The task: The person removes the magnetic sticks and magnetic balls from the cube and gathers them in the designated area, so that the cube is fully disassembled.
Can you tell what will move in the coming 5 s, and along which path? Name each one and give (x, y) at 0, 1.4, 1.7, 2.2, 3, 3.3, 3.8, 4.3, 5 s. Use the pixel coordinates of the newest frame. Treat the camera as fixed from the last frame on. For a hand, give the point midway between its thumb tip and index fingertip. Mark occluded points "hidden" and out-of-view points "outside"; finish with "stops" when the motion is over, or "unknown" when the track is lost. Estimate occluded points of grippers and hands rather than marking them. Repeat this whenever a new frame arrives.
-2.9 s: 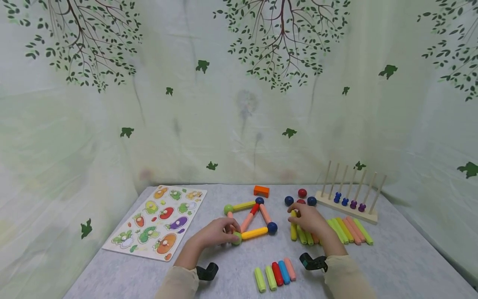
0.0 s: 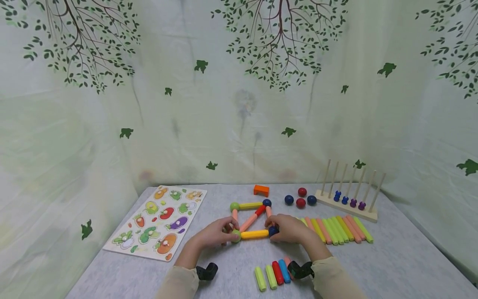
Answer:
long pink magnetic stick: (269, 213) (276, 206) (277, 210) (281, 214) (290, 223) (289, 227) (291, 234) (295, 236) (298, 232)
right hand: (261, 234) (268, 208) (268, 213) (271, 212) (280, 211) (278, 213) (273, 222) (278, 226) (274, 223)

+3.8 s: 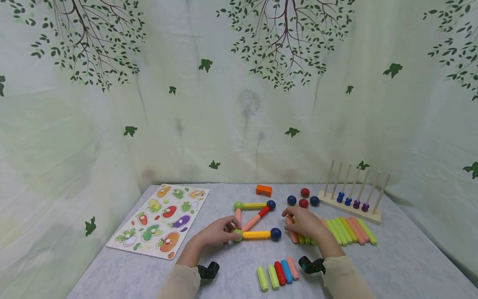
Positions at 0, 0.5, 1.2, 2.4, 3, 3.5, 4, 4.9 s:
dark blue magnetic ball: (276, 234) (276, 234) (276, 234) (276, 231) (281, 222) (309, 205) (314, 208) (307, 204)
right hand: (276, 222) (281, 226) (277, 224) (263, 234) (269, 224) (297, 205) (305, 206) (300, 207)

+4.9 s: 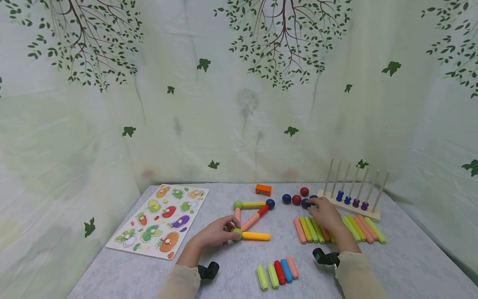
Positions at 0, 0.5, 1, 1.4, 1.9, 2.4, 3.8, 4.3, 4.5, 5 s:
orange-yellow magnetic stick: (256, 236) (256, 236) (258, 237) (259, 238) (258, 233) (256, 230) (288, 224) (294, 229) (295, 230) (297, 236)
right hand: (300, 206) (282, 208) (262, 236) (262, 239) (260, 232) (254, 229) (276, 213) (279, 219) stops

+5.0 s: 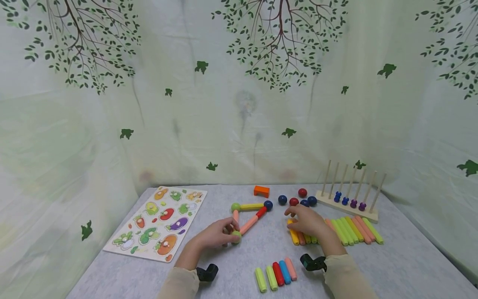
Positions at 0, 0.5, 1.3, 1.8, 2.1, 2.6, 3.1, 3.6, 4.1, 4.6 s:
short red magnetic stick: (261, 213) (262, 219) (260, 231) (261, 233) (261, 233) (262, 233) (264, 225) (268, 222) (273, 220) (276, 218)
long pink magnetic stick: (249, 225) (245, 229) (239, 231) stops
left hand: (233, 234) (225, 237) (220, 230) stops
right hand: (279, 221) (270, 221) (262, 233) (258, 233) (259, 234) (259, 233) (261, 229) (263, 226) (266, 227) (270, 227)

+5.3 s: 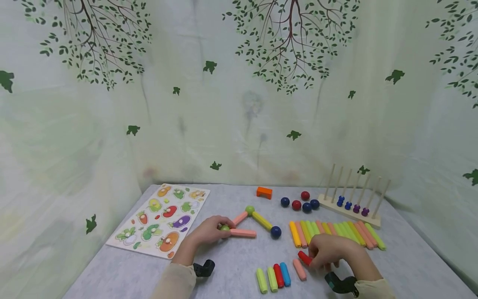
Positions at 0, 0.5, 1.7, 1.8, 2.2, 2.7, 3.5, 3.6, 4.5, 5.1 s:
short red magnetic stick: (305, 258) (306, 268) (292, 267) stops
long pink magnetic stick: (243, 233) (243, 233) (253, 233) (254, 234) (255, 234) (256, 233) (254, 236) (254, 238) (259, 244) (283, 223)
left hand: (227, 231) (227, 231) (234, 239) stops
right hand: (304, 265) (292, 263) (257, 232) (255, 232) (256, 234) (257, 230) (248, 236) (248, 238) (253, 239) (272, 212)

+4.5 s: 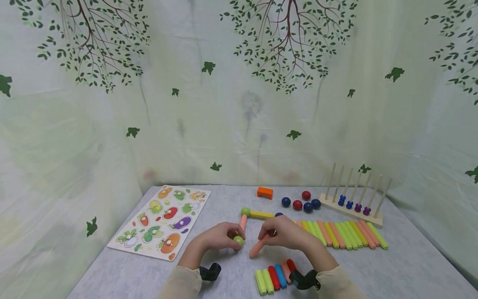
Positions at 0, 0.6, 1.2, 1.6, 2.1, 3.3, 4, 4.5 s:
long pink magnetic stick: (260, 245) (283, 223) (290, 231) (290, 233) (293, 237) hidden (293, 224) hidden
left hand: (237, 243) (237, 243) (237, 242) (237, 243) (238, 242) (249, 240) (243, 225) (239, 227)
right hand: (254, 240) (272, 212) (278, 218) (278, 224) (281, 231) (262, 234) (254, 243) (265, 239)

